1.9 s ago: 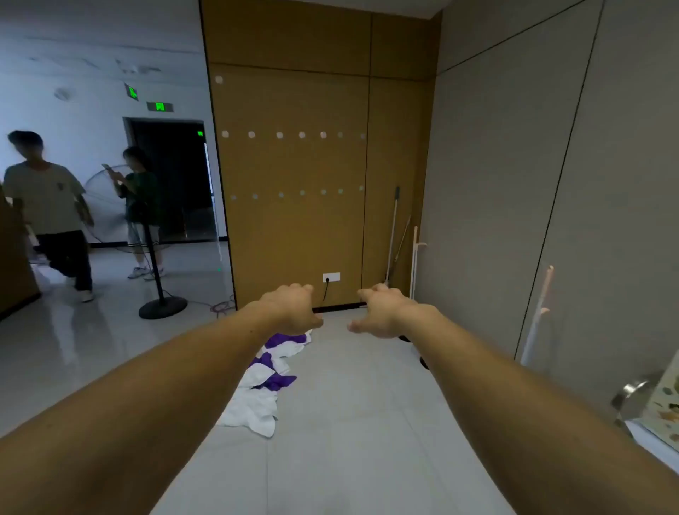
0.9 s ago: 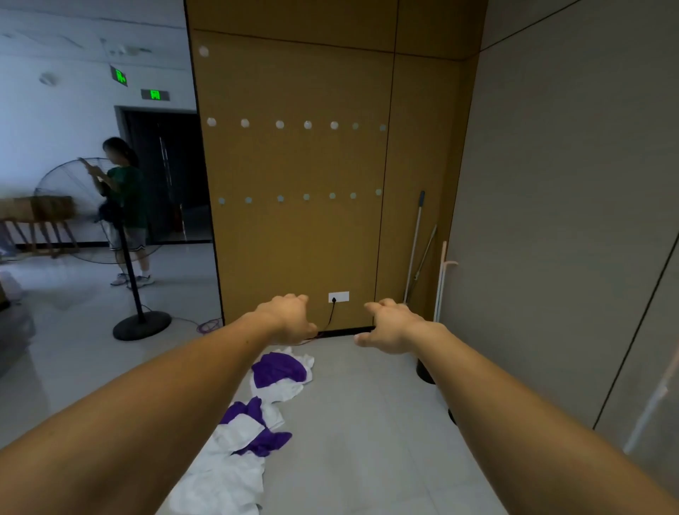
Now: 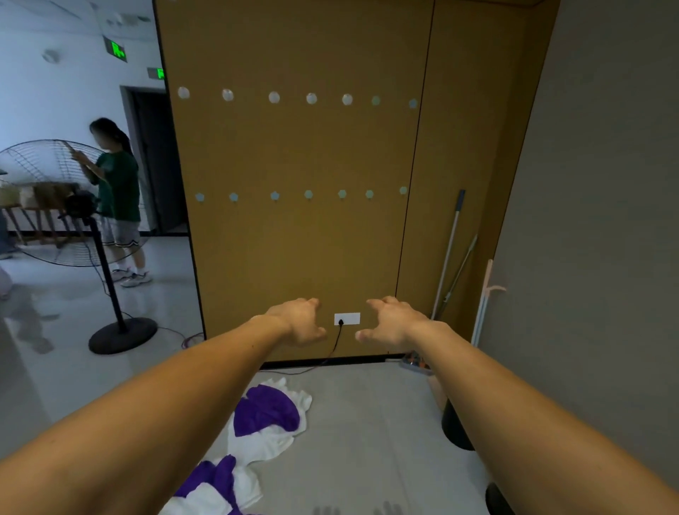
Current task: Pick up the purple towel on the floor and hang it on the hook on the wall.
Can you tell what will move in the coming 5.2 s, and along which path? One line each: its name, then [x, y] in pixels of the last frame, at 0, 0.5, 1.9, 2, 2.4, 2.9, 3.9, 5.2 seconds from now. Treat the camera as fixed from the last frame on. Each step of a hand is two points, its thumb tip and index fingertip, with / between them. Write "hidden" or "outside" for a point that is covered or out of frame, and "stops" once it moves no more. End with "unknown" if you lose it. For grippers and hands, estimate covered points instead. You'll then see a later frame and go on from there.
purple towel: [265, 410] [265, 410] [265, 410] [265, 410] [265, 410] [265, 410] [264, 407] [257, 260]
left hand: [325, 329]/[318, 299] [320, 299]/[315, 299] [298, 281]/[292, 285] [293, 283]/[286, 287] [277, 314]/[272, 319] [269, 383]/[264, 388] [272, 393]/[266, 398] [248, 244]/[252, 246]
right hand: [354, 332]/[368, 298] [336, 295]/[348, 298] [304, 277]/[305, 278] [298, 280]/[298, 281] [283, 311]/[281, 315] [277, 387]/[277, 385] [278, 395]/[282, 394] [257, 234]/[250, 239]

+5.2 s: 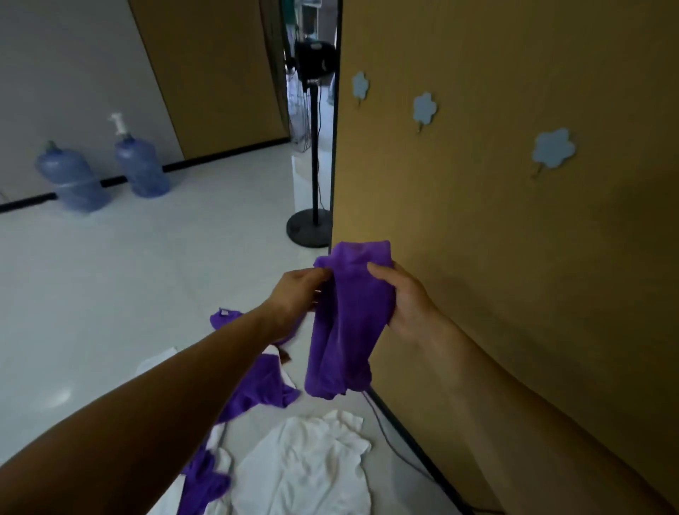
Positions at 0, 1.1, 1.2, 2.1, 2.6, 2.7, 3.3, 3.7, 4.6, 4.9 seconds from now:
purple towel: [349, 316] outside outside outside outside outside outside outside outside outside
left hand: [330, 274]/[339, 286] outside outside unknown

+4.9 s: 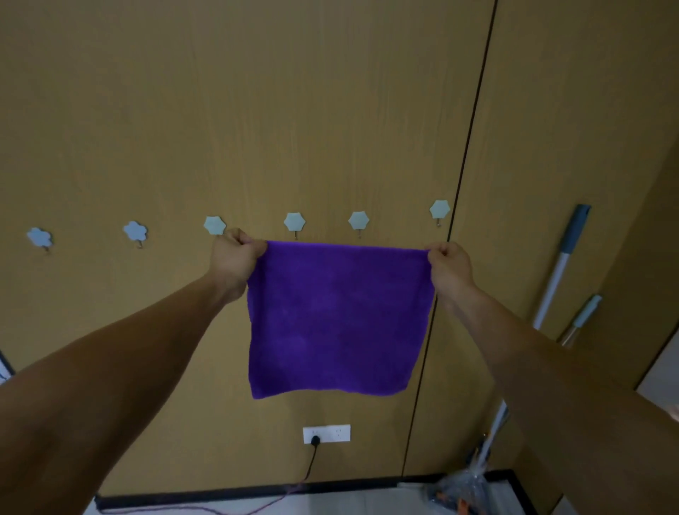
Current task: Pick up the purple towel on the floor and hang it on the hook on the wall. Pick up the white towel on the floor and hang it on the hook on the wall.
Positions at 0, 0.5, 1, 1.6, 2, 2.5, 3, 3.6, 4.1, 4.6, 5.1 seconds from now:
purple towel: [338, 316] [369, 347] [411, 321] [434, 302] [440, 297] [430, 275] [427, 286] stops
left hand: [260, 249]/[252, 247] [351, 273]/[347, 266] [400, 260]/[394, 269] [433, 236]/[426, 245] [439, 230]/[441, 233] [427, 217]/[423, 222] [430, 234]/[424, 239] [432, 240]/[431, 223] [429, 250]/[431, 234] [327, 301]/[313, 281] [146, 450]/[131, 432]
right hand: [435, 252]/[424, 249] [412, 284]/[415, 267] [460, 258]/[470, 266] [469, 240]/[470, 250] [457, 228]/[457, 239] [445, 214]/[445, 220] [444, 229]/[447, 227] [453, 231]/[449, 232] [453, 231]/[448, 232] [361, 284]/[357, 271] [184, 425]/[186, 402]

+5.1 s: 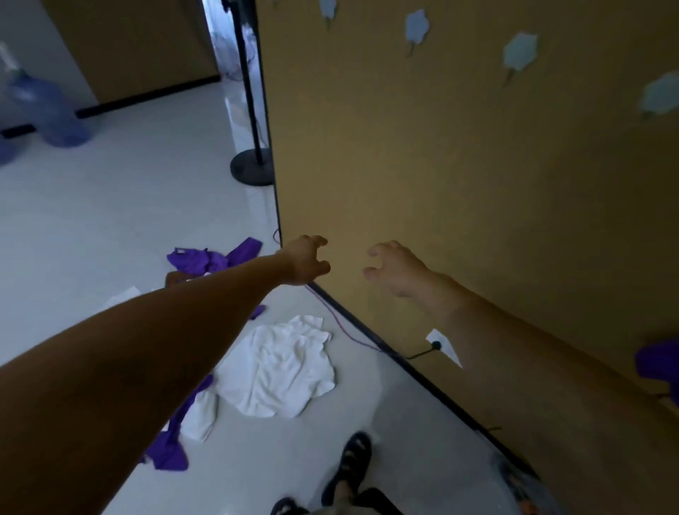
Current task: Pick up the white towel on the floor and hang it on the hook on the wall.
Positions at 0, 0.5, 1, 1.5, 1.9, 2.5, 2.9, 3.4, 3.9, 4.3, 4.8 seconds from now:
white towel: [281, 366] [281, 366] [281, 366] [281, 366] [287, 363] [308, 281] [306, 218] [335, 195] [441, 279] [480, 319] [490, 280]
left hand: [327, 267]/[322, 242] [230, 286]/[222, 273] [222, 328]/[218, 320] [279, 371]/[277, 364] [288, 374]/[287, 366] [299, 290]/[299, 285] [311, 172]/[317, 167] [346, 150]/[367, 154] [523, 126]/[528, 170] [501, 181]/[466, 203] [436, 112]/[438, 96]
right hand: [362, 269]/[370, 249] [261, 276]/[266, 266] [243, 321]/[249, 316] [304, 383]/[311, 368] [311, 378]/[314, 372] [306, 260]/[303, 261] [306, 171]/[312, 172] [379, 54]/[396, 75] [521, 194]/[495, 206] outside outside

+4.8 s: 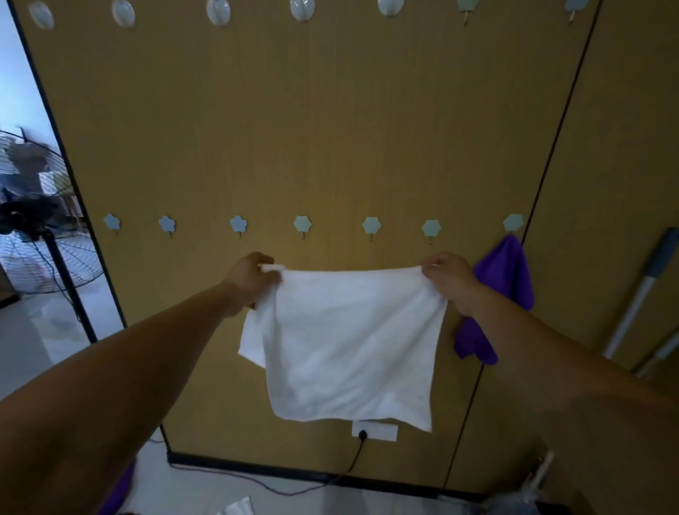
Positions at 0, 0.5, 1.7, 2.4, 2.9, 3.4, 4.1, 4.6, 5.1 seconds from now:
white towel: [350, 343] [361, 365] [397, 390] [399, 353] [392, 368] [428, 355] [441, 344] [492, 314] [515, 264]
left hand: [278, 271]/[275, 263] [280, 293]/[280, 282] [284, 318]/[293, 317] [295, 304]/[297, 300] [325, 287]/[320, 290] [330, 285]/[328, 284] [362, 246]/[360, 257] [474, 213]/[450, 225] [497, 164]/[495, 175]
right hand: [426, 264]/[421, 262] [451, 266]/[446, 263] [487, 314]/[477, 314] [484, 287]/[472, 293] [496, 283]/[490, 296] [479, 292]/[503, 297] [509, 268]/[509, 257] [517, 232]/[522, 228] [556, 165]/[563, 176]

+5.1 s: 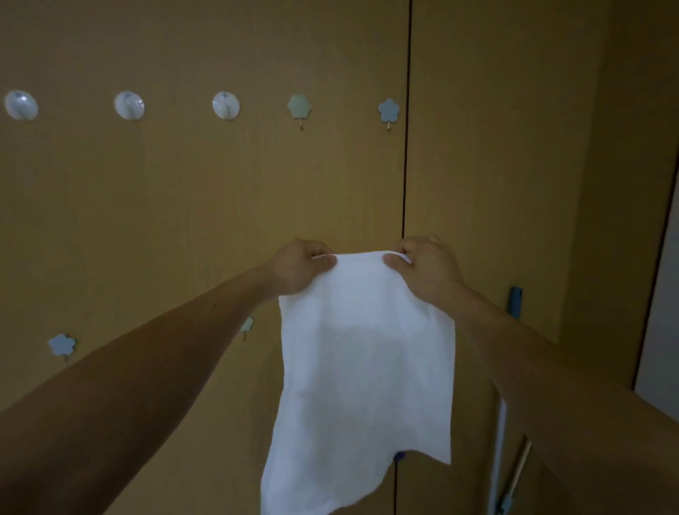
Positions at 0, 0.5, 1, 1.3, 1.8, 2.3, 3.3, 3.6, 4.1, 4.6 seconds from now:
white towel: [361, 366] [369, 271] [389, 234] [390, 208] [386, 212] [390, 229] [391, 220] [395, 208] [395, 208] hidden
left hand: [334, 256]/[335, 267] [364, 186]/[355, 197] [385, 134]/[380, 139] [386, 108]/[378, 112] [385, 123]/[374, 128] [384, 157]/[379, 146] [365, 180]/[365, 170] [354, 210]/[349, 197] [308, 293]/[295, 271] outside
right hand: [388, 253]/[399, 262] [405, 180]/[411, 185] [404, 134]/[411, 143] [405, 108]/[411, 116] [399, 128]/[402, 132] [404, 147]/[401, 137] [407, 174]/[412, 171] [388, 209]/[401, 191] [335, 274]/[338, 256] outside/[121, 482]

